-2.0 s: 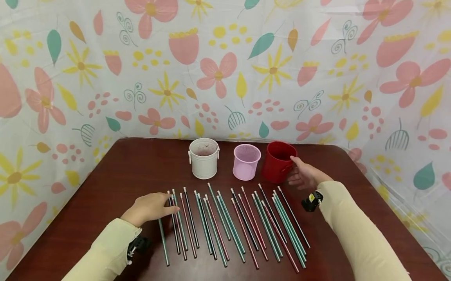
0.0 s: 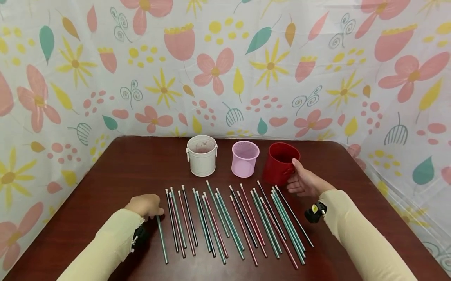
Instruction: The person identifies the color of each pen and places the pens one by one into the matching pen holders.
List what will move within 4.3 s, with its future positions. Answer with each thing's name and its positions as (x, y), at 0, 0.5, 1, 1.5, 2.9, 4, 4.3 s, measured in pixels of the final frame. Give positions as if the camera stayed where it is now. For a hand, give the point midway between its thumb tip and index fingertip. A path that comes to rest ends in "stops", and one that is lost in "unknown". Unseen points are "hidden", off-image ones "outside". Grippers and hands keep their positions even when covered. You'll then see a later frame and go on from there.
green pencil with white eraser: (161, 233) (158, 232) (155, 210) (157, 173) (187, 132) (190, 145) (191, 147)
left hand: (166, 214) (167, 213) (166, 194) (163, 169) (187, 124) (196, 144) (198, 148)

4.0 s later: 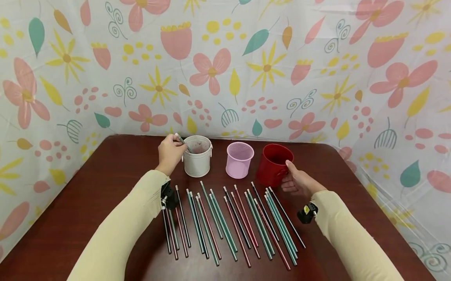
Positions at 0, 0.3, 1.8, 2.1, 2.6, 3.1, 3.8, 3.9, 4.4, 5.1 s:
dark blue pencil with white eraser: (166, 223) (166, 223) (166, 223) (166, 223) (166, 225) (151, 207) (161, 179) (167, 171) (186, 153) (230, 138)
left hand: (191, 144) (193, 148) (174, 179) (168, 195) (170, 198) (174, 182) (176, 158) (175, 152) (184, 140) (225, 132)

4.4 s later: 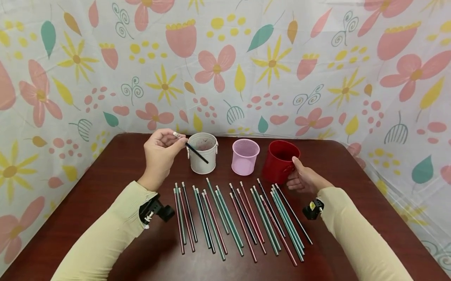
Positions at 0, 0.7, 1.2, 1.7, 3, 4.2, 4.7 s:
dark blue pencil with white eraser: (192, 148) (234, 134) (242, 140) (236, 148) (234, 151) stops
left hand: (190, 136) (230, 128) (242, 136) (240, 142) (238, 149) (219, 180) (193, 195)

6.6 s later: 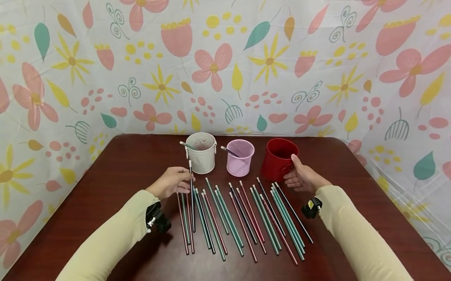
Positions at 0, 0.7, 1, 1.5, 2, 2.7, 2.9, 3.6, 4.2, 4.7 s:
dark blue pencil with white eraser: (192, 196) (189, 169) (184, 154) (198, 138) (227, 139) (234, 149) (234, 154) (231, 152) stops
left hand: (200, 177) (196, 154) (191, 145) (201, 133) (227, 132) (237, 146) (241, 151) (237, 152) (233, 156) (192, 190)

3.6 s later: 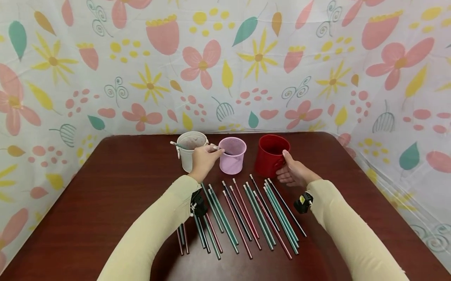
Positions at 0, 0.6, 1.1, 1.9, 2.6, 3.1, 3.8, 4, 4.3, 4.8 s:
red pencil with white eraser: (180, 239) (180, 239) (180, 239) (176, 225) (184, 199) (214, 136) (258, 131) (261, 136) (263, 143) (260, 145)
left hand: (229, 150) (225, 154) (186, 190) (179, 200) (193, 176) (219, 138) (255, 127) (262, 129) (266, 138) (265, 139)

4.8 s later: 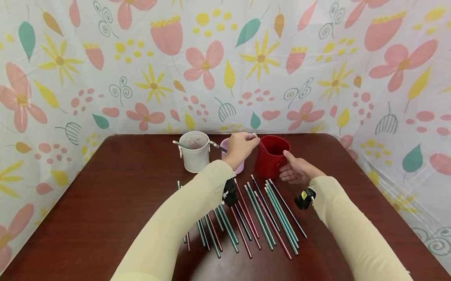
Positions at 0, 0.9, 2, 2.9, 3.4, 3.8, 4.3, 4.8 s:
green pencil with white eraser: (185, 238) (185, 238) (185, 238) (166, 203) (180, 168) (170, 145) (165, 117) (179, 120)
left hand: (267, 139) (271, 150) (187, 193) (185, 189) (189, 165) (179, 142) (173, 110) (185, 115)

